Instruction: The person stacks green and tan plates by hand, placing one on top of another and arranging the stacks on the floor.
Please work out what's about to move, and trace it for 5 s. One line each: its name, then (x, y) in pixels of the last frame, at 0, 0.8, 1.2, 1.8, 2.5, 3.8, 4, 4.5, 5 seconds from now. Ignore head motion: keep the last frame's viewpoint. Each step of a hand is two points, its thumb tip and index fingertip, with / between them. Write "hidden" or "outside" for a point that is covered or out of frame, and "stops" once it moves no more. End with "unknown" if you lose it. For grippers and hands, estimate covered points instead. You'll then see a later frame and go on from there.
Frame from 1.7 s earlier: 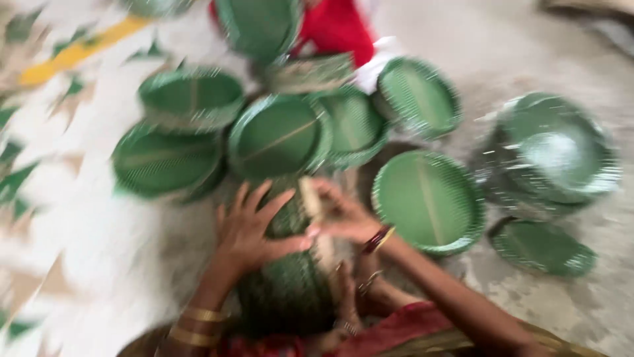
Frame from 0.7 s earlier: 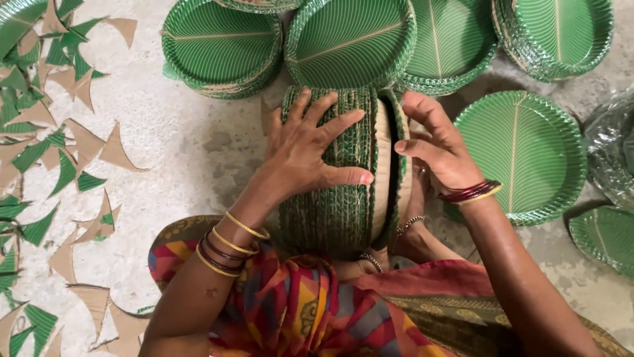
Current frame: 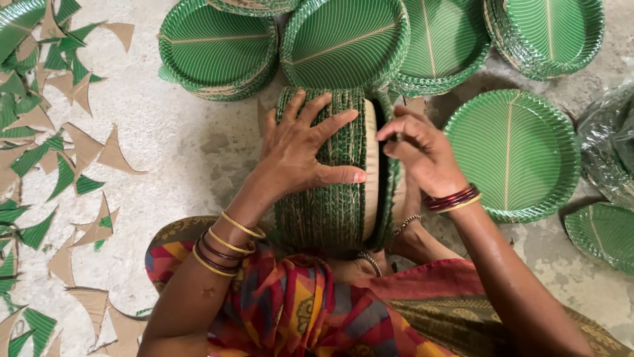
stack of green paper plates: (322, 171) (322, 172) (321, 174) (320, 175) (319, 176) (315, 178) stops
stack of green paper plates: (392, 171) (384, 172) (395, 174) (392, 176) (385, 177) (388, 178) (382, 178) (388, 175) (379, 176)
left hand: (361, 188)/(354, 114) (360, 191)/(356, 118) (361, 190)/(356, 118) (359, 192)/(356, 120) (355, 194)/(358, 122) (350, 199)/(354, 123) stops
right hand: (395, 148)/(386, 134) (380, 154)/(378, 146) (396, 154)/(396, 139) (393, 154)/(389, 139) (386, 153)/(379, 151) (386, 156)/(384, 140) (371, 157)/(369, 151) (387, 154)/(382, 139) (372, 154)/(378, 147)

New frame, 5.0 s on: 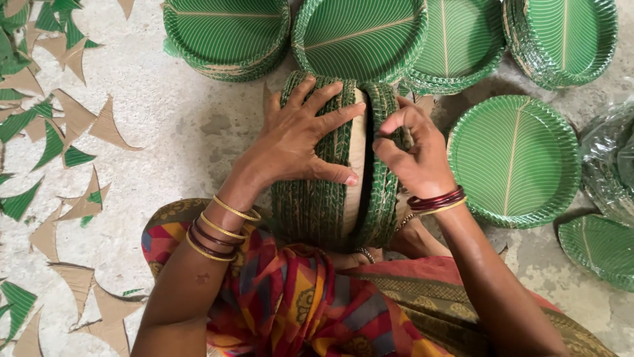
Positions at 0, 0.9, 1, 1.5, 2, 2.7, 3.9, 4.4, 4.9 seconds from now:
stack of green paper plates: (313, 164) (317, 164) (317, 164) (315, 163) (315, 163) (315, 164) (298, 179) (319, 155) (320, 151)
stack of green paper plates: (383, 167) (388, 168) (388, 168) (388, 166) (386, 168) (391, 168) (505, 57) (368, 19) (368, 19)
left hand: (351, 192)/(359, 108) (344, 198)/(361, 110) (344, 200)/(361, 110) (349, 197)/(358, 107) (350, 199)/(359, 109) (345, 200)/(355, 103) (322, 202)/(319, 114) (342, 214)/(344, 121) (341, 193)/(342, 108)
right hand: (378, 144)/(385, 137) (383, 152)/(374, 143) (375, 149)/(372, 147) (367, 151)/(376, 143) (369, 153)/(378, 141) (382, 154)/(387, 139) (624, 61)/(627, 50) outside (362, 138)/(370, 104)

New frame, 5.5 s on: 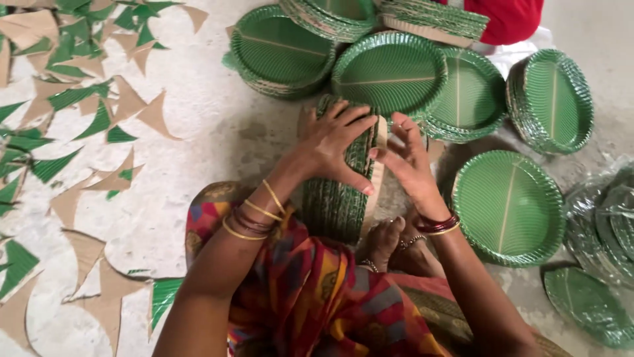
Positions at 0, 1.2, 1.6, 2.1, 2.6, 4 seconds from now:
left hand: (366, 197)/(373, 118) (367, 204)/(370, 113) (366, 204)/(371, 113) (361, 205)/(369, 113) (358, 206)/(364, 113) (350, 205)/(362, 112)
right hand: (382, 152)/(401, 116) (384, 153)/(395, 148) (385, 150)/(385, 147) (388, 151)/(383, 146) (398, 157)/(392, 129) (385, 162)/(386, 141)

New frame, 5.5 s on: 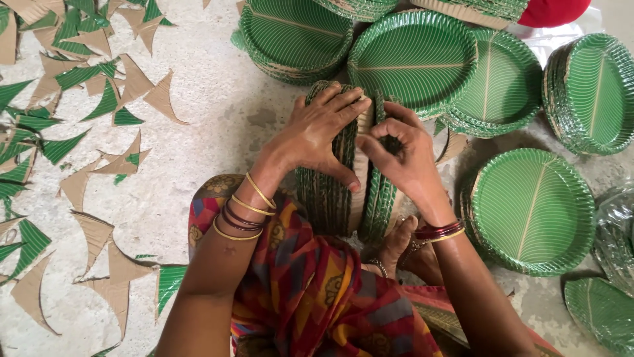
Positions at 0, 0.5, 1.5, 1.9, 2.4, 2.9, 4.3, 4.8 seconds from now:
stack of green paper plates: (330, 163) (329, 161) (326, 160) (327, 161) (321, 163) stops
stack of green paper plates: (382, 174) (389, 173) (385, 170) (382, 171) (375, 172) (372, 168) stops
left hand: (353, 195)/(364, 99) (351, 196)/(366, 99) (353, 187)/(366, 91) (339, 125)/(359, 87) (334, 131)/(359, 93) (327, 129)/(357, 94) (328, 131)/(352, 84) (322, 129)/(353, 84)
right hand: (367, 144)/(368, 139) (386, 142)/(376, 135) (372, 141)/(378, 128) (355, 145)/(369, 136) (360, 146)/(358, 139) (359, 144)/(361, 132) (365, 142)/(361, 118) (355, 142)/(362, 133)

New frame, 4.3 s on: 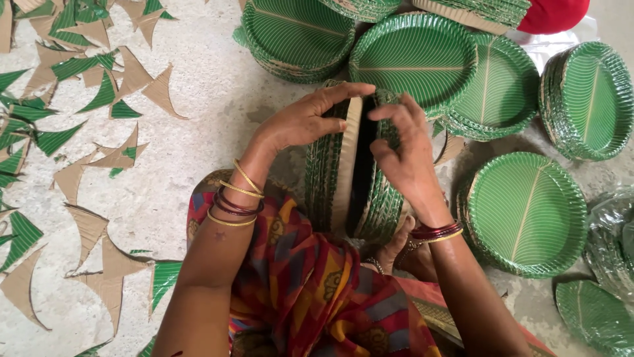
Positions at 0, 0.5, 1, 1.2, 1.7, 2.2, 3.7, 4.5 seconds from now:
stack of green paper plates: (330, 163) (329, 163) (334, 162) (332, 163) (339, 160) (335, 157) (342, 162) (370, 161)
stack of green paper plates: (386, 171) (383, 169) (388, 169) (389, 170) (390, 170) (407, 175) (526, 138) (526, 138)
left hand: (343, 132)/(371, 87) (337, 129)/(373, 87) (343, 127)/(377, 90) (350, 125)/(374, 109) (380, 161)/(370, 126) (359, 140)/(356, 123) (359, 122)/(345, 84) (391, 141)/(400, 108)
right hand: (380, 146)/(378, 121) (369, 144)/(378, 136) (377, 143)/(369, 138) (387, 141)/(374, 137) (388, 141)/(387, 115) (409, 140)/(412, 128) (611, 211)/(621, 217) (395, 161)/(405, 132)

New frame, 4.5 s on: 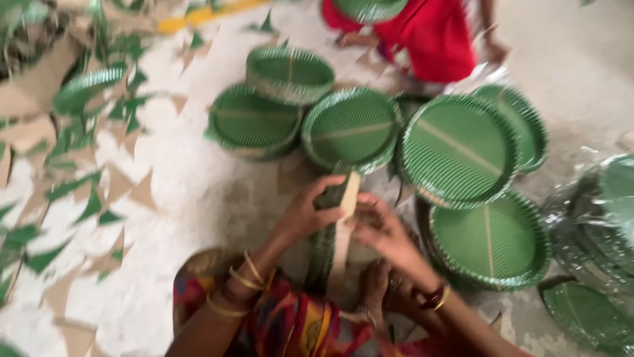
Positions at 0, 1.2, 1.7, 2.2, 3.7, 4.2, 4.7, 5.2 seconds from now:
stack of green paper plates: (332, 233) hidden hidden outside hidden hidden hidden hidden
tall stack of green paper plates: hidden outside outside outside outside (429, 148) (271, 227) (287, 203)
right hand: (352, 228)/(353, 197) outside outside outside unknown

